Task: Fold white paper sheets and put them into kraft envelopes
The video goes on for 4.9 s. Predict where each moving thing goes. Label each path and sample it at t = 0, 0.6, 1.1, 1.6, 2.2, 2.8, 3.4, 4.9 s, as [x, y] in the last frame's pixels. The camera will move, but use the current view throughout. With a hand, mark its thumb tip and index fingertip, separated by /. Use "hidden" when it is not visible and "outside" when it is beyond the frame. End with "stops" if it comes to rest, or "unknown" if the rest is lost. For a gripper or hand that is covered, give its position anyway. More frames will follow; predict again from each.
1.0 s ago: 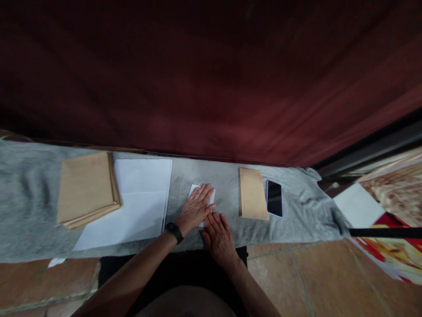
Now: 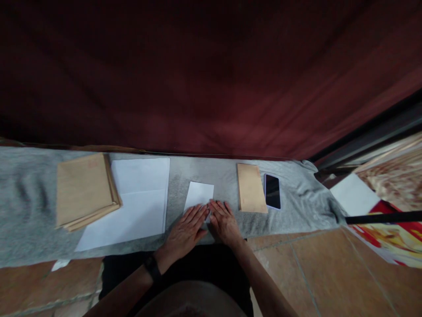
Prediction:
left hand: [206, 232]/[209, 213] [207, 237]/[213, 220] [208, 239]/[212, 222] [205, 240]/[211, 226] [199, 217]/[197, 200] [202, 209]/[200, 197] [198, 211]/[201, 195] [199, 205]/[199, 190]
right hand: [212, 217]/[208, 205] [209, 197]/[208, 186] [198, 198]/[194, 188] [205, 185]/[204, 186] unknown

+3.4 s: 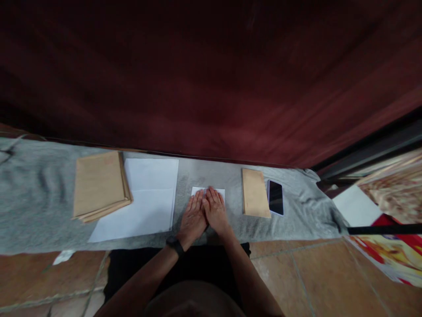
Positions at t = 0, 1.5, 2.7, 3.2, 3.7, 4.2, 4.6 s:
right hand: [205, 202]/[205, 192] [207, 205]/[209, 192] [206, 213]/[212, 196] [224, 195]/[214, 191] [225, 207]/[227, 196] [209, 206]/[214, 193] [212, 208]/[214, 194]

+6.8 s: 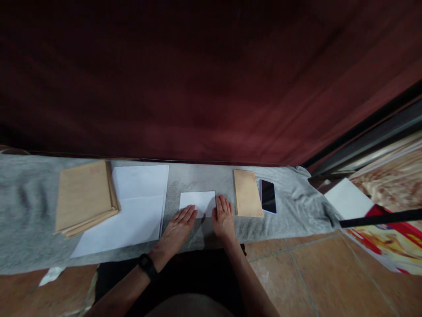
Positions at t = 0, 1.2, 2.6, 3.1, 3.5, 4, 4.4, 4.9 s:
left hand: [186, 224]/[198, 213] [199, 212]/[197, 197] [212, 209]/[215, 197] [213, 211]/[214, 197] [204, 227]/[205, 209] [198, 231]/[196, 211] [199, 227]/[197, 208] [194, 208]/[197, 204]
right hand: [215, 210]/[216, 198] [206, 210]/[209, 197] [210, 224]/[208, 211] [212, 224]/[209, 212] [214, 225]/[209, 212] [213, 208]/[215, 202] [216, 206]/[213, 204] [196, 223]/[191, 215]

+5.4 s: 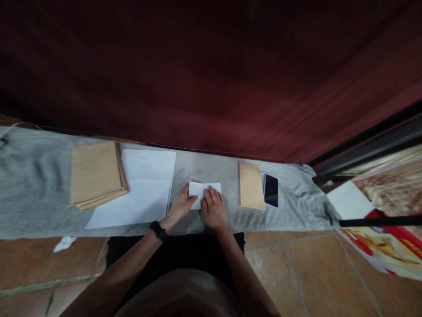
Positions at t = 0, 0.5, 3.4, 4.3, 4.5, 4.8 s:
kraft envelope: [95, 172] [95, 172] [189, 196] [192, 209] stops
left hand: [195, 196]/[196, 190] [189, 193]/[191, 195] [198, 219]/[196, 222] [193, 222]/[203, 197] [195, 221]/[202, 194] [195, 223]/[206, 199]
right hand: [205, 202]/[205, 191] [213, 201]/[219, 188] [210, 206]/[206, 204] [221, 213]/[216, 209] [229, 211]/[225, 203] [221, 218]/[216, 221]

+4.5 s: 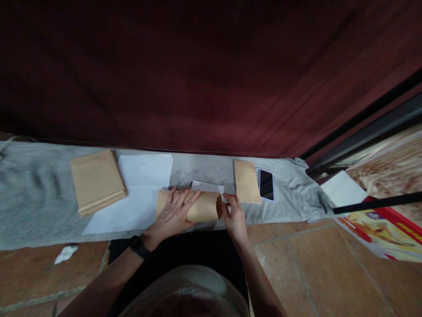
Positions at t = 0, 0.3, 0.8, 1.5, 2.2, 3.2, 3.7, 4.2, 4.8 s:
kraft envelope: [189, 207] [189, 207] [185, 213] [159, 207] [156, 206] [162, 203] [175, 202] [180, 200] [182, 200]
left hand: [193, 218]/[198, 192] [194, 220]/[203, 196] [194, 227]/[209, 204] [173, 215]/[173, 189] [170, 214]/[167, 188] [174, 212]/[174, 187] [185, 214]/[186, 187] [189, 213]/[189, 187] [190, 213]/[192, 187]
right hand: [225, 205]/[221, 198] [218, 212]/[213, 216] [208, 217]/[207, 214] [216, 197]/[223, 193] [225, 192]/[224, 192] [217, 195]/[216, 201] [205, 197]/[200, 201] [207, 199]/[204, 202] [210, 199]/[211, 198]

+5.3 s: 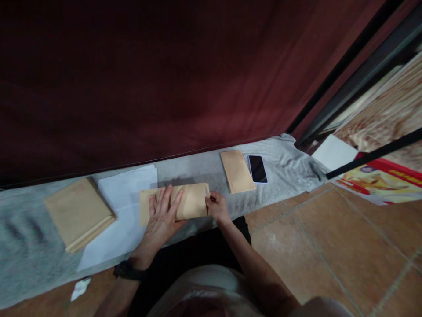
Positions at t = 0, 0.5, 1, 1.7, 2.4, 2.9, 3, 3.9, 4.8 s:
kraft envelope: [175, 204] [185, 185] [190, 184] [188, 186] [188, 184] [189, 187] stops
left hand: [186, 216]/[180, 192] [199, 206]/[197, 203] [192, 207]/[189, 200] [194, 206]/[200, 195] [201, 193]/[204, 183] [197, 177]/[198, 166] [194, 172]/[195, 163] [201, 190]/[205, 179] [205, 217]/[207, 201]

